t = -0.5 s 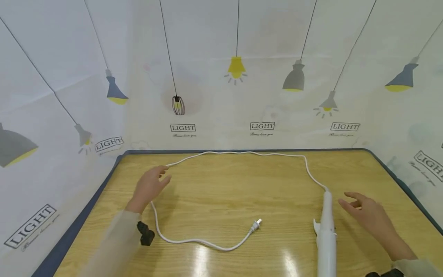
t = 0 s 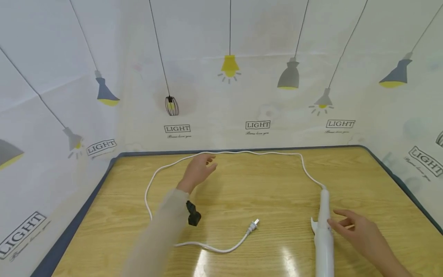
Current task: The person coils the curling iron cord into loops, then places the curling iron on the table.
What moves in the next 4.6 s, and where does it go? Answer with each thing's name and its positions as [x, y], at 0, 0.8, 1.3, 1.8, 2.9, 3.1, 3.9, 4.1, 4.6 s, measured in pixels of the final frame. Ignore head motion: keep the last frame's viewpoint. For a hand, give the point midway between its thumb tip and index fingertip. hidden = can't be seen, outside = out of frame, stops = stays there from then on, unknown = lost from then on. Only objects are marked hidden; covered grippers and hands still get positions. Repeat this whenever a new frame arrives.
white curling iron with cord: [323, 234] [323, 234] [323, 234] [323, 234] [326, 236] [328, 235] [341, 194] [340, 184] [322, 164]
left hand: [217, 160] [255, 154] [267, 151] [270, 153] [268, 155] [265, 155] [243, 154] [239, 160] [234, 173]
right hand: [326, 211] [332, 237] [333, 250] [327, 250] [322, 248] [326, 247] [344, 200] [344, 189] [324, 166]

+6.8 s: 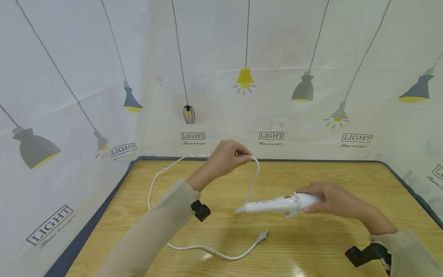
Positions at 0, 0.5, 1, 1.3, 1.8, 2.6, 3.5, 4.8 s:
white curling iron with cord: [291, 203] [291, 183] [295, 171] [295, 169] [291, 176] [281, 212] [282, 202] [292, 181]
left hand: [252, 158] [255, 167] [241, 183] [234, 186] [235, 184] [234, 181] [246, 182] [245, 189]
right hand: [297, 198] [296, 181] [300, 170] [300, 169] [296, 174] [287, 205] [288, 198] [300, 179]

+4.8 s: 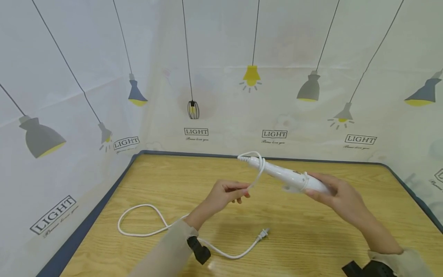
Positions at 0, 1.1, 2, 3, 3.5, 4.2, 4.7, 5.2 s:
white curling iron with cord: [296, 180] [300, 183] [287, 225] [287, 204] [293, 178] [303, 168] [303, 170] [294, 201]
left hand: [248, 186] [241, 187] [234, 172] [251, 180] [253, 193] [246, 178] [243, 176] [239, 169]
right hand: [304, 178] [307, 181] [292, 217] [292, 199] [298, 177] [311, 169] [310, 173] [300, 198]

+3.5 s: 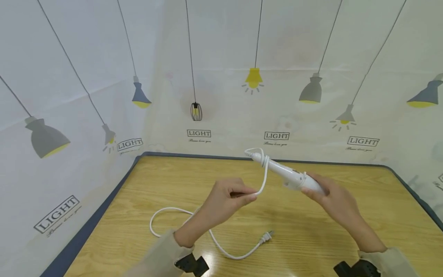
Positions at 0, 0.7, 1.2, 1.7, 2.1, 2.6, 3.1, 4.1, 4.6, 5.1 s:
white curling iron with cord: [296, 178] [306, 168] [306, 171] [297, 202] [286, 224] [283, 225] [282, 206] [305, 172] [301, 183] [310, 178]
left hand: [256, 193] [248, 179] [245, 177] [241, 170] [239, 170] [250, 176] [257, 187] [251, 184] [255, 176] [253, 175]
right hand: [301, 178] [313, 169] [313, 174] [303, 199] [293, 216] [288, 216] [288, 200] [313, 173] [309, 184] [318, 180]

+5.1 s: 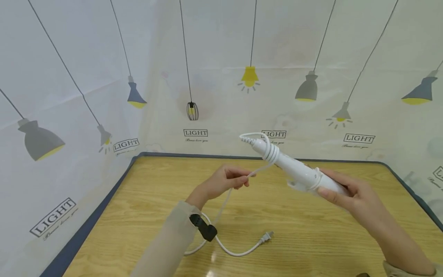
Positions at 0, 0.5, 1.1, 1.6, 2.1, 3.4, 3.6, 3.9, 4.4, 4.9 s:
white curling iron with cord: [307, 175] [304, 183] [287, 226] [282, 218] [283, 197] [299, 164] [299, 164] [301, 165] [301, 175] [295, 198]
left hand: [250, 174] [240, 173] [240, 171] [241, 176] [248, 188] [245, 180] [245, 178] [246, 177] [248, 172] [244, 169]
right hand: [315, 177] [311, 182] [293, 218] [285, 211] [288, 193] [305, 165] [306, 165] [309, 166] [309, 173] [300, 192]

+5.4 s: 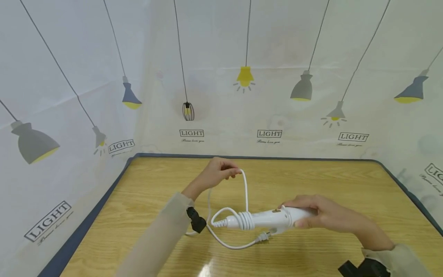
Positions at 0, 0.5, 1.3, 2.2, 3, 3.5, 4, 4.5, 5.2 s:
white curling iron with cord: [280, 219] [279, 217] [287, 188] [297, 171] [305, 165] [289, 183] [281, 213] [281, 220] [280, 200]
left hand: [240, 170] [244, 171] [258, 185] [252, 182] [247, 181] [241, 174] [241, 175] [237, 180] [245, 185]
right hand: [285, 211] [284, 209] [291, 186] [304, 170] [310, 167] [295, 182] [286, 206] [287, 213] [287, 197]

